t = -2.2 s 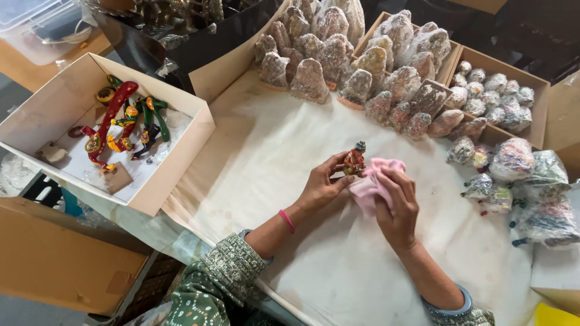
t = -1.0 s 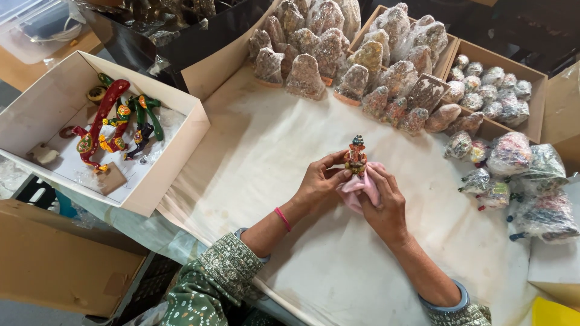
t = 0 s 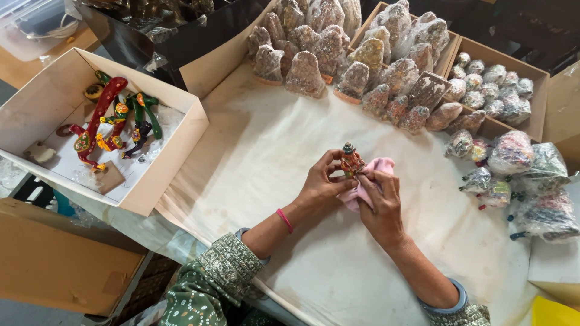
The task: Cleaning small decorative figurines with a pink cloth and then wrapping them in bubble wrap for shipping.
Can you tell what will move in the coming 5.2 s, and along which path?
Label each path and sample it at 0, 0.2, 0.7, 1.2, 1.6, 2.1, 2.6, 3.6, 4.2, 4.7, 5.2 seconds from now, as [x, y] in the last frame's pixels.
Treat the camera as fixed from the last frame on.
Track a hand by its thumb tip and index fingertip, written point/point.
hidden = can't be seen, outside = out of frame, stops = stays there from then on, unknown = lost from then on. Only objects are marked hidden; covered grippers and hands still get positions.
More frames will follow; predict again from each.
small painted red figurine: [351, 162] [352, 164] [357, 171] [358, 167] [355, 171] [355, 171] [355, 168] [359, 172] [366, 185] [364, 185] [365, 174]
pink cloth: [369, 181] [363, 186] [364, 190] [369, 184] [370, 183] [380, 174] [370, 180] [378, 181] [379, 192] [377, 196] [374, 191]
left hand: [357, 183]/[351, 156] [354, 183]/[349, 155] [344, 178]/[347, 167] [351, 176]/[346, 172] [342, 176]/[340, 169] [345, 179]/[341, 171] [347, 179]/[341, 173] [351, 178]/[345, 172] [354, 174]/[362, 176] [355, 174]/[371, 178] [357, 176]/[364, 167]
right hand: [362, 195]/[359, 175] [364, 195]/[357, 178] [373, 194]/[365, 180] [368, 188]/[373, 163] [364, 196]/[367, 175] [373, 184]/[377, 163] [365, 195]/[357, 174] [370, 194]/[367, 176] [367, 195]/[371, 175] [361, 197]/[371, 184] [363, 191]/[376, 169]

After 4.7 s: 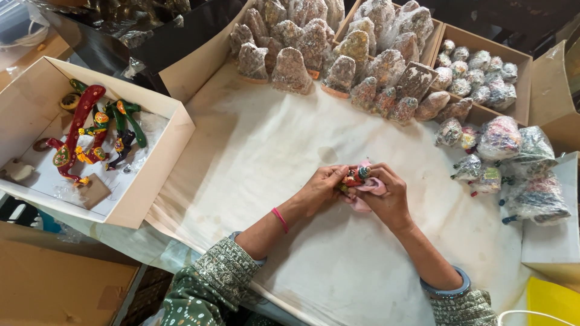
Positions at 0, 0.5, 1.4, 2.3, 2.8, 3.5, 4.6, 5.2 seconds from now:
small painted red figurine: [354, 177] [355, 167] [354, 169] [354, 173] [354, 170] [347, 167] [348, 164] [338, 158]
pink cloth: [368, 187] [365, 183] [371, 179] [365, 184] [368, 183] [364, 185] [370, 174] [369, 176]
left hand: [345, 166]/[361, 170] [347, 169]/[354, 160] [347, 181]/[353, 155] [347, 185]/[350, 166] [340, 182]/[346, 164] [343, 176]/[346, 162] [347, 177]/[348, 161] [341, 168]/[340, 154]
right hand: [352, 190]/[362, 176] [354, 183]/[365, 160] [367, 182]/[364, 170] [351, 187]/[358, 172] [355, 184]/[363, 179] [368, 189]/[362, 184] [362, 185]/[354, 168] [372, 183]/[367, 168]

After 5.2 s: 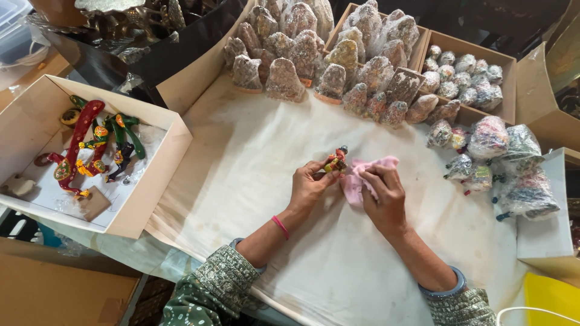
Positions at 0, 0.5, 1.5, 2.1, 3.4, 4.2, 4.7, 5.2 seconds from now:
small painted red figurine: [333, 162] [342, 170] [344, 167] [340, 169] [353, 170] [341, 162] [357, 183] [350, 187]
pink cloth: [364, 178] [366, 174] [363, 177] [364, 178] [362, 188] [371, 177] [392, 166] [373, 183]
left hand: [337, 171]/[335, 158] [344, 179]/[344, 165] [338, 175]/[337, 169] [340, 175]/[343, 162] [349, 184]/[354, 166] [338, 167]/[340, 156] [352, 184]/[360, 177] [355, 196]/[355, 177]
right hand: [367, 185]/[362, 171] [358, 190]/[348, 174] [356, 189]/[349, 179] [352, 187]/[351, 169] [352, 185]/[362, 161] [358, 189]/[381, 152] [385, 172]/[391, 153] [364, 187]/[367, 171]

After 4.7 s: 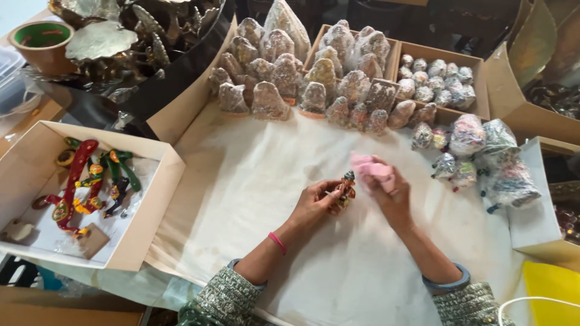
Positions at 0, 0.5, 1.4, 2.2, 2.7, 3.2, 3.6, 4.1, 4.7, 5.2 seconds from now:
pink cloth: [373, 170] [358, 189] [359, 187] [358, 188] [371, 177] [358, 187] [356, 191] [365, 185] [356, 187] [362, 187]
left hand: [338, 191]/[346, 184] [342, 203]/[340, 184] [335, 191]/[342, 188] [341, 201]/[338, 176] [337, 199]/[338, 175] [338, 197]/[340, 176] [335, 191]/[331, 173] [327, 183]/[335, 176] [340, 199]/[343, 180] [335, 198]/[344, 182]
right hand: [367, 177]/[372, 158] [349, 193]/[350, 177] [351, 191]/[355, 177] [351, 191]/[350, 178] [367, 176]/[370, 167] [351, 188]/[354, 183] [347, 192]/[348, 181] [362, 181]/[363, 178] [348, 190]/[348, 177] [352, 189]/[352, 180]

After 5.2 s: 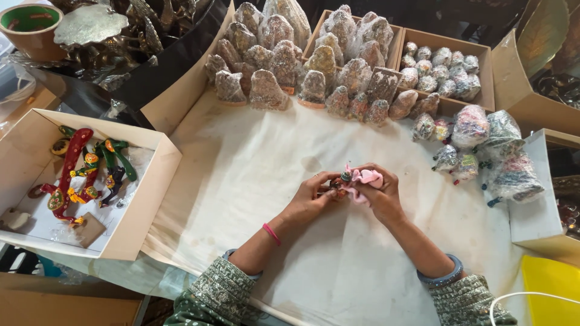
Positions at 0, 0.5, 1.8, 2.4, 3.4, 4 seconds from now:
small painted red figurine: [337, 187] [336, 179] [325, 171] [331, 177] [333, 180] hidden
pink cloth: [362, 181] [354, 180] [344, 189] [347, 186] [379, 208] [386, 187]
left hand: [335, 192]/[344, 176] [329, 181]/[339, 170] [313, 166]/[331, 166] [324, 170]/[335, 165] [328, 170]/[334, 175] [375, 174]/[384, 174]
right hand: [352, 183]/[352, 174] [346, 187]/[347, 165] [337, 197]/[335, 178] [339, 187]/[342, 173] [359, 225]/[366, 194] [386, 197]/[394, 181]

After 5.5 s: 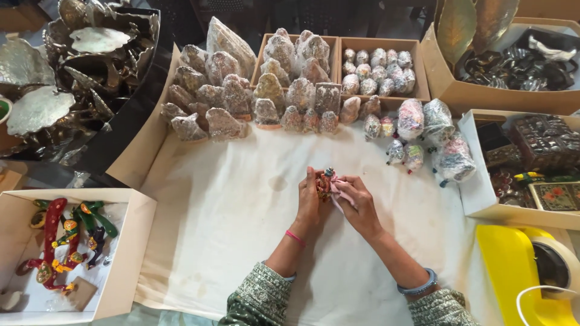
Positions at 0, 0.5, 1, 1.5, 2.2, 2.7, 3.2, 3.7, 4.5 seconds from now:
small painted red figurine: [324, 184] [325, 184] [324, 183] [331, 180] [329, 188] [320, 188] [319, 188] [325, 191] [328, 202]
pink cloth: [341, 191] [351, 181] [332, 191] [340, 198] [339, 199] [348, 194] [340, 194] [341, 191] [337, 197]
left hand: [309, 168]/[329, 173] [311, 168]/[329, 175] [314, 173]/[331, 177] [321, 177]/[332, 174] [321, 175]/[333, 180] [301, 169]/[324, 172] [302, 169]/[322, 170] [311, 169]/[329, 173] [324, 173]/[331, 169]
right hand: [337, 195]/[334, 184] [348, 194]/[336, 183] [334, 201]/[329, 186] [338, 204]/[334, 185] [337, 205]/[335, 192] [356, 195]/[352, 188] [344, 199]/[342, 191] [347, 195]/[343, 186] [338, 201]/[333, 184]

